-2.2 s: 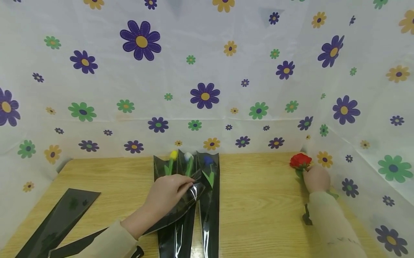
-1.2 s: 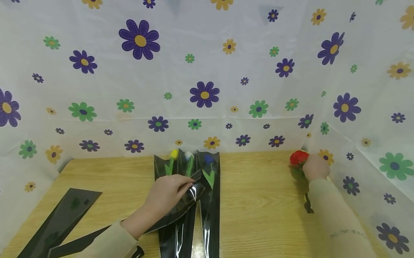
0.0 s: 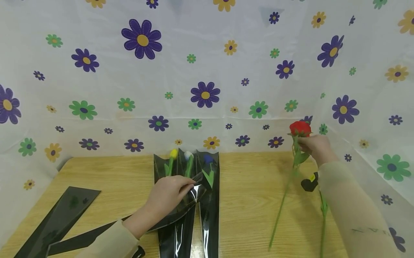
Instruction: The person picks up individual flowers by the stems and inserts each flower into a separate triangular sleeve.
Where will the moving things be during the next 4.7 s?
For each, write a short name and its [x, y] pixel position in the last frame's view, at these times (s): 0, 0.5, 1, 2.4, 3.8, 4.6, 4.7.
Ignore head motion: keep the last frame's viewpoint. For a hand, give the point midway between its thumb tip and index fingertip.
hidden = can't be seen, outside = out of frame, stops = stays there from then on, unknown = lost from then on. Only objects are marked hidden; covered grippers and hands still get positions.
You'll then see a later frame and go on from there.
red rose with green stem: [296, 163] [287, 149] [278, 138] [255, 139] [234, 159] [226, 166] [225, 167]
black triangular flower sleeve: [162, 222] [162, 223] [164, 224] [165, 221] [163, 208] [139, 203] [139, 202]
left hand: [188, 182] [189, 183] [193, 185] [193, 179] [190, 168] [193, 167] [193, 167]
right hand: [285, 140] [286, 125] [281, 114] [263, 115] [241, 141] [229, 155] [229, 156]

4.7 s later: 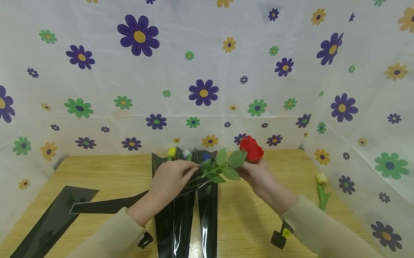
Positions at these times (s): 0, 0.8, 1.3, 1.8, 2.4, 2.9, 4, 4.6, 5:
red rose with green stem: [224, 166] [229, 158] [223, 164] [221, 167] [216, 169] [210, 172] [206, 174] [204, 179] [199, 171]
black triangular flower sleeve: [136, 201] [134, 200] [129, 204] [130, 202] [132, 198] [132, 196] [136, 192] [141, 188] [138, 187]
right hand: [227, 154] [234, 147] [227, 152] [223, 157] [218, 158] [210, 163] [208, 164] [204, 172] [208, 170]

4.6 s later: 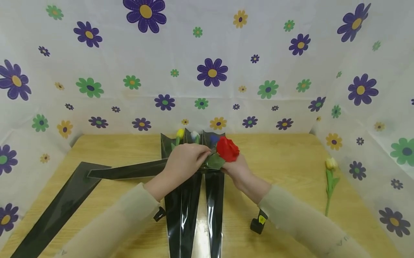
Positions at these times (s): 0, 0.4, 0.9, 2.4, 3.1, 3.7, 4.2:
red rose with green stem: [211, 162] [206, 154] [205, 153] [208, 159] [209, 157] [210, 156] [213, 152]
black triangular flower sleeve: [151, 168] [148, 167] [147, 166] [155, 163] [156, 163] stops
left hand: [204, 152] [199, 146] [197, 141] [204, 145] [207, 145] [207, 144] [211, 138]
right hand: [211, 155] [215, 153] [223, 152] [217, 156] [210, 159] [213, 154] [208, 159]

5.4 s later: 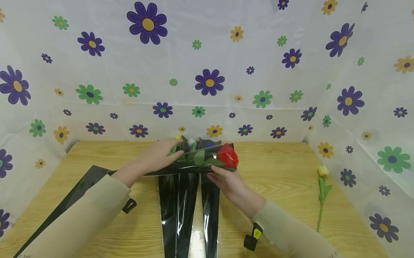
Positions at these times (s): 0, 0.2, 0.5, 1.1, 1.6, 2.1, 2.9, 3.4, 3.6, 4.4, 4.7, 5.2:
red rose with green stem: [200, 158] [202, 157] [208, 155] [221, 147] [229, 139] [234, 141] [230, 154] [227, 162] [227, 163] [229, 162] stops
black triangular flower sleeve: [179, 164] [180, 163] [183, 161] [189, 159] [201, 166] [209, 176] [227, 186] [230, 191] stops
left hand: [179, 145] [171, 151] [167, 155] [178, 160] [195, 163] [204, 165] [215, 181] [216, 188] [216, 189] [215, 188] [216, 189] [208, 181]
right hand: [206, 161] [208, 160] [214, 159] [221, 148] [211, 158] [221, 159] [229, 168] [229, 171] [230, 171] [230, 173] [231, 172] [235, 164]

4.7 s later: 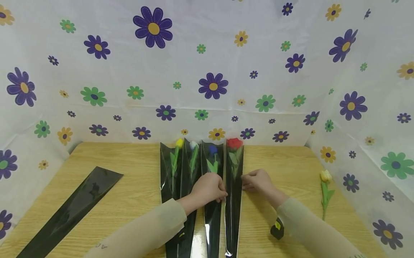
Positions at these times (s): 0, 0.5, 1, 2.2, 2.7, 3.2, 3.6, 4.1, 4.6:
black triangular flower sleeve: [76, 205] [76, 205] [76, 205] [76, 205] [76, 205] [74, 198] [73, 201] [85, 201] [140, 159]
left hand: [218, 192] [210, 184] [187, 170] [136, 161] [119, 169] [114, 183] [112, 184] [119, 179] [134, 166]
right hand: [233, 175] [237, 167] [234, 159] [210, 149] [195, 155] [181, 158] [173, 164] [169, 169] [169, 170]

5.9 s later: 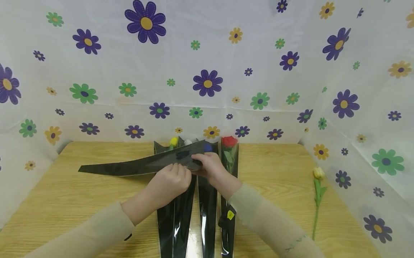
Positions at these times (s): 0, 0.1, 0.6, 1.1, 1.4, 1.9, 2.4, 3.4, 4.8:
black triangular flower sleeve: [155, 162] [159, 163] [152, 169] [151, 172] [144, 181] [133, 190] [134, 189] [139, 184] [131, 192]
left hand: [178, 166] [180, 168] [190, 162] [195, 159] [195, 161] [194, 160] [194, 159] [189, 158] [187, 162]
right hand: [186, 155] [188, 155] [195, 162] [200, 162] [197, 164] [199, 158] [200, 161] [207, 165] [230, 168]

